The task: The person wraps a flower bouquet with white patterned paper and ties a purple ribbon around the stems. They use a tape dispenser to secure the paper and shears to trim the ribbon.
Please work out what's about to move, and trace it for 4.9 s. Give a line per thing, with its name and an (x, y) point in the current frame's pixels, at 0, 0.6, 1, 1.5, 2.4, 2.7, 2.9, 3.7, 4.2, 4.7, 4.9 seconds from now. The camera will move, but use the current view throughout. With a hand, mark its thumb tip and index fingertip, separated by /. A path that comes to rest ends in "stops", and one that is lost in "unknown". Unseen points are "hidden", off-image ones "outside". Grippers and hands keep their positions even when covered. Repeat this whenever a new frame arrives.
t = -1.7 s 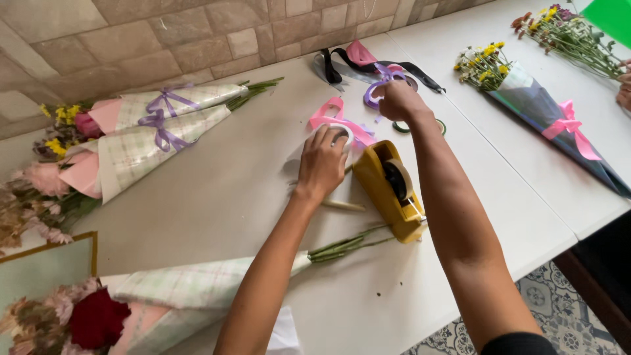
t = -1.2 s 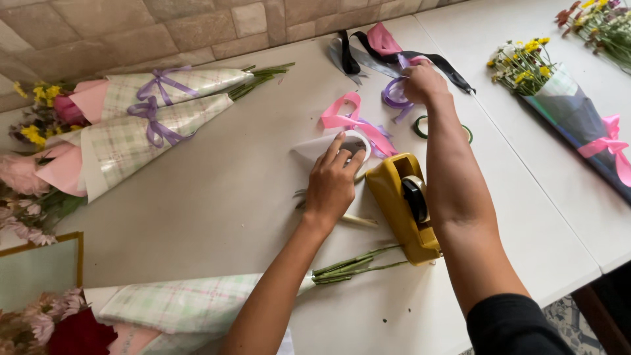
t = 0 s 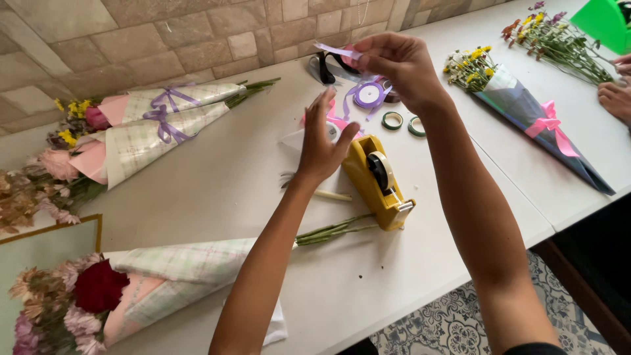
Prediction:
red rose bouquet in white patterned paper: (163, 279) (163, 279) (163, 279) (163, 279) (178, 286) (199, 264) (199, 268) (187, 288) (201, 286) stops
strip of purple ribbon: (347, 53) (369, 177) outside outside outside outside outside outside outside outside outside
white square of tissue paper: (276, 323) (276, 323) (276, 323) (276, 323) (276, 323) (276, 323) (276, 323) (309, 231) (314, 227) stops
left hand: (356, 123)/(337, 91) (281, 221)/(295, 231) (257, 334)/(266, 332) outside (137, 317)/(139, 301) (178, 302)/(162, 270) (215, 287)/(181, 264) (195, 324)/(156, 296) outside/(192, 339) (168, 309)/(172, 303) (185, 295)/(185, 291)
right hand: (358, 63)/(355, 48) (427, 52)/(440, 35) (266, 137)/(271, 130) (233, 181)/(235, 170) (284, 335)/(290, 313) outside/(256, 336) outside/(245, 343) (315, 249)/(319, 238) (251, 321)/(247, 321) (246, 256)/(239, 254) (247, 269)/(246, 267)

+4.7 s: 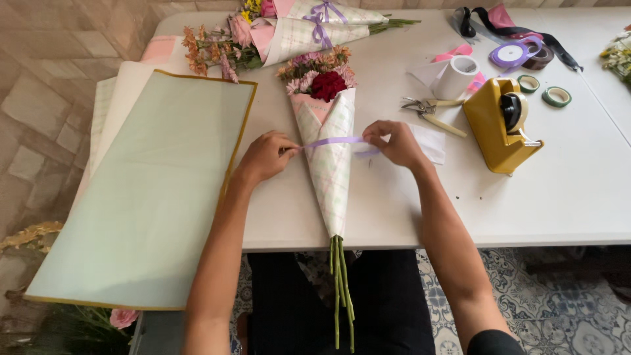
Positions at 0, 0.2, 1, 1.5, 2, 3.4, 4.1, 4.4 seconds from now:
red rose bouquet in white patterned paper: (328, 143) (328, 143) (326, 135) (327, 141) (339, 150) stops
strip of purple ribbon: (332, 140) (329, 142) (323, 121) (326, 129) (317, 154) (387, 186) (372, 215) (373, 211)
left hand: (299, 153)/(300, 152) (305, 156)/(304, 155) (300, 146)/(308, 148) (308, 158)/(309, 150) (306, 152)/(308, 148) (361, 153)/(358, 153) (354, 159)/(358, 158) (349, 166)/(352, 164)
right hand: (367, 137)/(362, 133) (358, 155)/(357, 153) (340, 155)/(331, 151) (351, 162)/(340, 138) (321, 156)/(320, 148) (372, 132)/(366, 138) (361, 163)/(356, 159) (356, 148)/(354, 148)

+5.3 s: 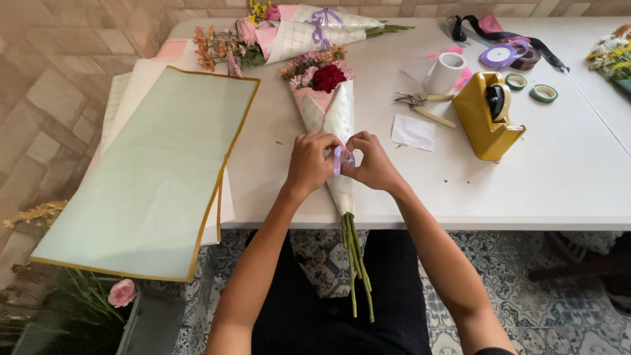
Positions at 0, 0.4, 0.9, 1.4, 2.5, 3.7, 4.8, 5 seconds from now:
strip of purple ribbon: (340, 156) (338, 154) (339, 165) (334, 168) (337, 175) (348, 173) stops
left hand: (339, 149)/(343, 149) (340, 149)/(341, 152) (321, 162)/(322, 167) (301, 173)/(308, 154) (319, 173)/(321, 176) (373, 150)/(385, 127) (490, 129)/(506, 111) (493, 130)/(510, 112)
right hand: (339, 171)/(347, 158) (355, 154)/(346, 154) (368, 158)/(366, 165) (348, 175)/(350, 162) (358, 171)/(354, 172) (412, 150)/(409, 141) (514, 115)/(507, 120) (511, 119)/(512, 121)

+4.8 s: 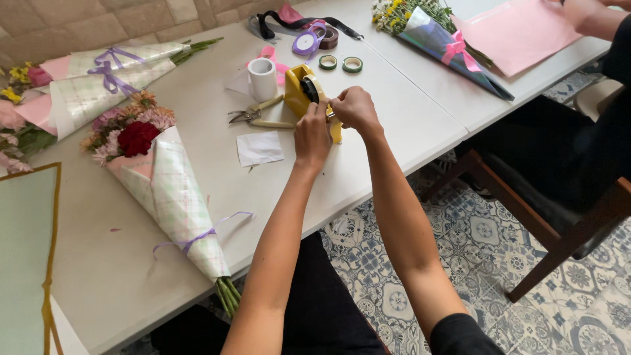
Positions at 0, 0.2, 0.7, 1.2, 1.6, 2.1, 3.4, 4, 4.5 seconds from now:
small piece of clear tape: hidden hidden (337, 112) (341, 115) (341, 116) (339, 116) (202, 223) (186, 241) (183, 241)
left hand: (326, 122)/(330, 103) (328, 123)/(332, 103) (331, 125)/(334, 105) (330, 127)/(336, 111) (328, 128)/(336, 114) (329, 130)/(335, 113) (209, 235)/(211, 227) (189, 239)/(189, 232) (183, 252)/(180, 247)
right hand: (338, 102)/(336, 108) (336, 109)/(338, 108) (338, 108)/(343, 104) (344, 124)/(342, 117) (341, 116)/(347, 116) (341, 117)/(344, 116) (207, 223)/(205, 216) (187, 248)/(180, 225) (189, 232)/(189, 233)

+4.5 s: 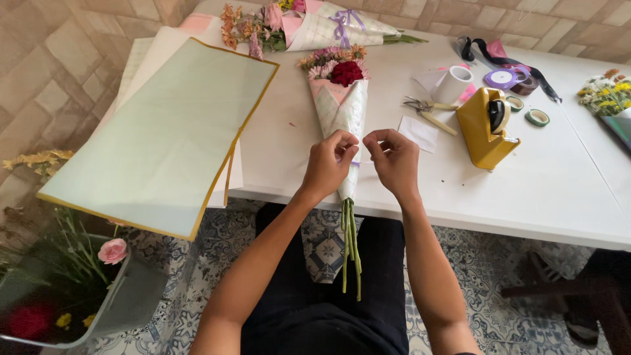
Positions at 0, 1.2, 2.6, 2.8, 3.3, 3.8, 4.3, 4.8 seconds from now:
red rose bouquet in white patterned paper: (342, 118) (342, 118) (342, 118) (342, 118) (342, 118) (345, 122) (346, 131) (356, 119)
strip of purple ribbon: (354, 164) (342, 162) (346, 164) (346, 163) (341, 165) (348, 157) stops
left hand: (356, 149)/(356, 145) (338, 163)/(340, 157) (331, 163)/(330, 163) (331, 164)/(330, 164) (332, 164)/(331, 163) (334, 101)/(332, 95) (331, 76)/(315, 79) (342, 80)/(330, 71)
right hand: (367, 140)/(367, 140) (348, 163)/(358, 141) (367, 168)/(366, 166) (367, 159)/(366, 148) (349, 169)/(350, 161) (366, 97)/(365, 93) (361, 99)/(377, 98) (373, 95)/(389, 89)

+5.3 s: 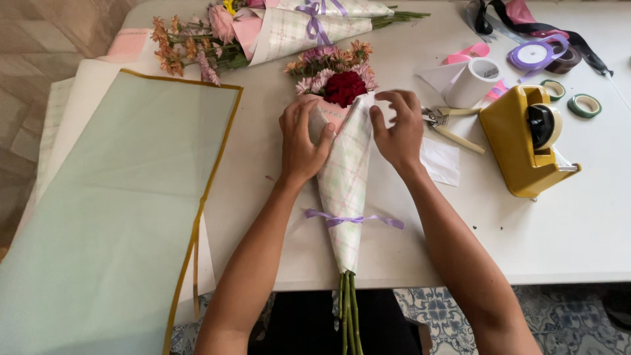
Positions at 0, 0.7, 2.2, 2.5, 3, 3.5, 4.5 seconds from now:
red rose bouquet in white patterned paper: (342, 163) (340, 159) (335, 141) (334, 150) (339, 154) (342, 174) (342, 174)
left hand: (332, 122)/(314, 99) (337, 124)/(332, 97) (323, 115)/(314, 92) (322, 111)/(314, 104) (326, 129)/(309, 121) (308, 175)/(315, 173) (341, 209)/(343, 209)
right hand: (376, 102)/(383, 90) (357, 107)/(345, 105) (370, 86)/(365, 89) (348, 112)/(377, 83) (348, 119)/(366, 94) (366, 220)/(370, 212) (356, 214)/(352, 210)

